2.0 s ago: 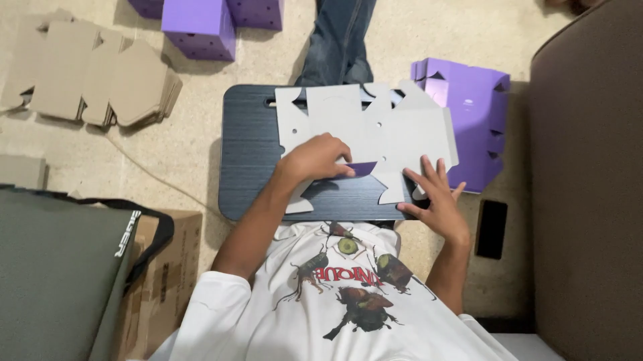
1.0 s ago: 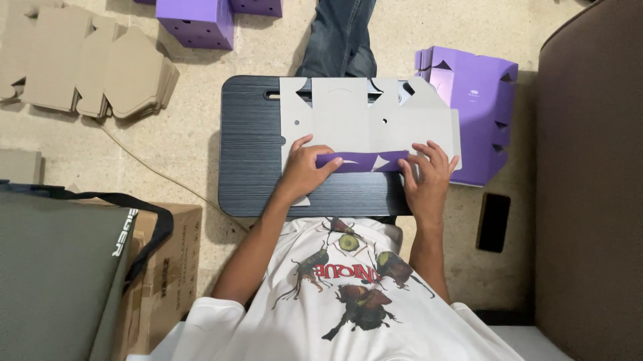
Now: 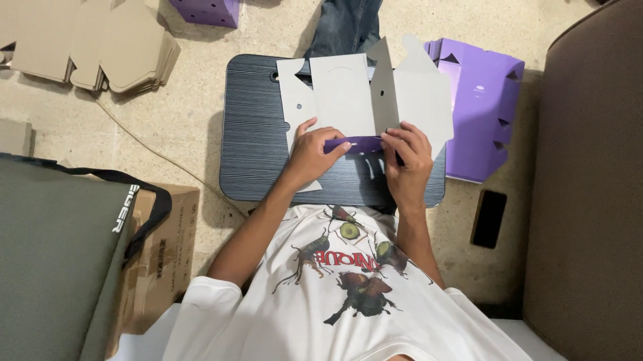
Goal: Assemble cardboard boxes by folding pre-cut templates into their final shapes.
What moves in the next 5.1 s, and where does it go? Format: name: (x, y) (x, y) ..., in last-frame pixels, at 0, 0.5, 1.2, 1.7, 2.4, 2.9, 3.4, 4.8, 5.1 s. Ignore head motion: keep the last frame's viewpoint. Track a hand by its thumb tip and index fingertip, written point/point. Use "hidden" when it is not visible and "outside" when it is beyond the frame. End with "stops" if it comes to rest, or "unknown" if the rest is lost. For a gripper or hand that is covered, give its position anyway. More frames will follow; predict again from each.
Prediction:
purple and grey cardboard box template: (370, 110) (371, 111) (361, 102) (346, 84) (355, 86) (354, 84) (354, 85) (359, 98) (358, 100)
left hand: (348, 144)/(347, 146) (348, 177)/(359, 157) (355, 187)/(379, 152) (362, 159)/(351, 124) (357, 142)/(351, 116) (356, 152)/(360, 128) (356, 153)/(359, 130) (352, 164)/(360, 141) (350, 159)/(357, 140)
right hand: (385, 140)/(382, 136) (415, 149)/(416, 145) (397, 158)/(402, 163) (386, 175)/(397, 163) (353, 185)/(359, 159) (348, 198)/(358, 163) (359, 206)/(376, 168) (351, 167)/(385, 111) (347, 185)/(376, 125)

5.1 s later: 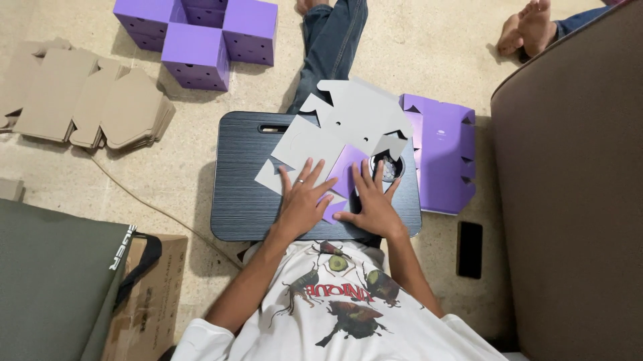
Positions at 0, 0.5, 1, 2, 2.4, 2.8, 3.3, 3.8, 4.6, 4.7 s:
purple and grey cardboard box template: (337, 145) (317, 152) (319, 162) (321, 164) (317, 160) (312, 162) (304, 167) stops
left hand: (333, 196)/(338, 179) (337, 184)/(337, 167) (336, 201)/(342, 181) (334, 207)/(341, 180) (347, 205)/(362, 185) (358, 202)/(350, 173) (347, 211)/(344, 180) (342, 217)/(348, 191) (354, 215)/(351, 187) (353, 216)/(350, 188)
right hand: (332, 221)/(354, 165) (315, 234)/(323, 191) (337, 224)/(349, 181) (338, 209)/(362, 170) (333, 203)/(344, 171) (331, 219)/(339, 179) (343, 215)/(365, 176) (338, 211)/(354, 170) (359, 189)/(378, 158) (368, 186)/(386, 157)

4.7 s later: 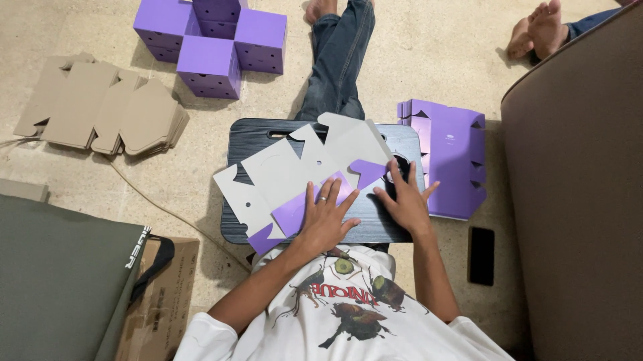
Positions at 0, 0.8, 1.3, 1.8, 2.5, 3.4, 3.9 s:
purple and grey cardboard box template: (309, 175) (297, 172) (308, 155) (311, 153) (312, 149) stops
left hand: (360, 219)/(357, 191) (342, 224)/(332, 202) (348, 215)/(346, 193) (342, 219)/(346, 191) (352, 217)/(348, 190) stops
right hand: (374, 189)/(392, 160) (357, 212)/(366, 185) (346, 245)/(351, 215) (337, 255)/(338, 219) (365, 233)/(364, 198) (377, 213)/(366, 185) (381, 194)/(372, 166)

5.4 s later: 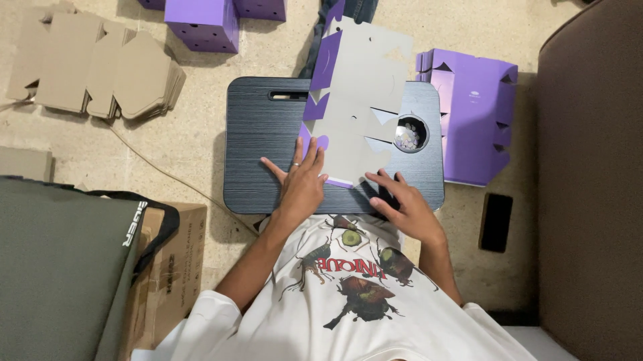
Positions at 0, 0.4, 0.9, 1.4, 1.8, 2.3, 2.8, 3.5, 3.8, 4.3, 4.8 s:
purple and grey cardboard box template: (354, 102) (349, 101) (350, 101) (357, 103) (356, 104) (355, 107) (356, 107) (359, 108) (363, 108) (362, 118) (360, 122)
left hand: (327, 175)/(322, 150) (326, 174)/(321, 149) (323, 178)/(331, 145) (339, 171)/(340, 157) (345, 174)/(339, 156) (346, 173)/(340, 157) (345, 177)/(340, 158) (347, 178)/(341, 158) (346, 177)/(341, 156) (323, 187)/(328, 163) (315, 188)/(323, 168)
right hand: (370, 201)/(364, 176) (360, 206)/(353, 179) (336, 203)/(329, 177) (344, 218)/(337, 180) (370, 220)/(360, 165) (372, 221)/(378, 162) (362, 219)/(365, 153) (370, 170)/(385, 113) (362, 170)/(380, 118) (347, 204)/(370, 153) (322, 204)/(328, 159)

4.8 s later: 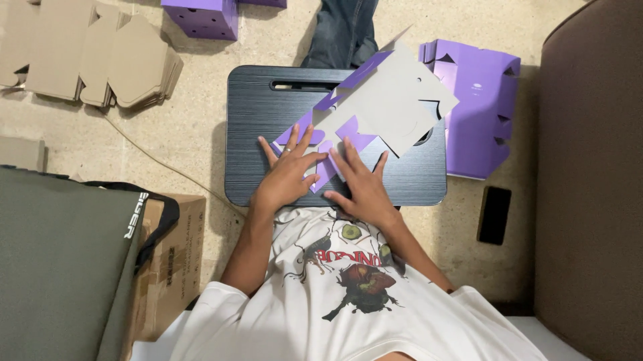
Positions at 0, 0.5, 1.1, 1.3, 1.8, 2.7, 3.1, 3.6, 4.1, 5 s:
purple and grey cardboard box template: (364, 112) (363, 113) (363, 114) (359, 114) (358, 116) (342, 125) (341, 126) (338, 125) (339, 126) (334, 127)
left hand: (317, 180)/(325, 159) (356, 166)/(363, 127) (361, 166)/(364, 128) (361, 170)/(370, 145) (364, 172)/(369, 148) (354, 170)/(361, 155) (355, 171)/(358, 155) (356, 173)/(360, 151) (357, 173)/(359, 152) (333, 160)/(350, 152)
right hand: (324, 195)/(331, 149) (355, 177)/(358, 128) (378, 156)/(397, 112) (368, 162)/(381, 120) (398, 168)/(394, 133) (395, 189)/(390, 124) (368, 199)/(376, 141) (357, 200)/(363, 142) (349, 191)/(361, 137) (355, 149)/(385, 107)

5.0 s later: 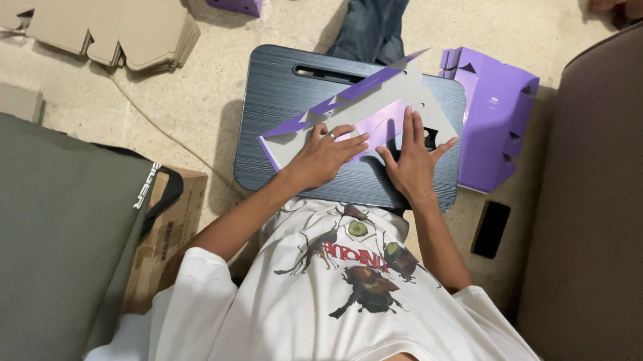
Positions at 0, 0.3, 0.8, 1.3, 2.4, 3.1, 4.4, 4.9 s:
purple and grey cardboard box template: (354, 120) (355, 122) (354, 120) (351, 120) (316, 131) (302, 129) (304, 137) (306, 136)
left hand: (348, 155)/(366, 148) (334, 154)/(366, 147) (334, 154)/(367, 144) (336, 153)/(362, 144) (290, 153)/(320, 154) (365, 168)/(369, 139) (362, 175)/(377, 156) (366, 175)/(378, 159)
right hand: (373, 145)/(409, 108) (377, 139)/(410, 105) (351, 176)/(386, 133) (318, 222)/(341, 159) (402, 187)/(406, 160) (414, 164)/(435, 136) (379, 169)/(397, 133) (396, 154)/(421, 127)

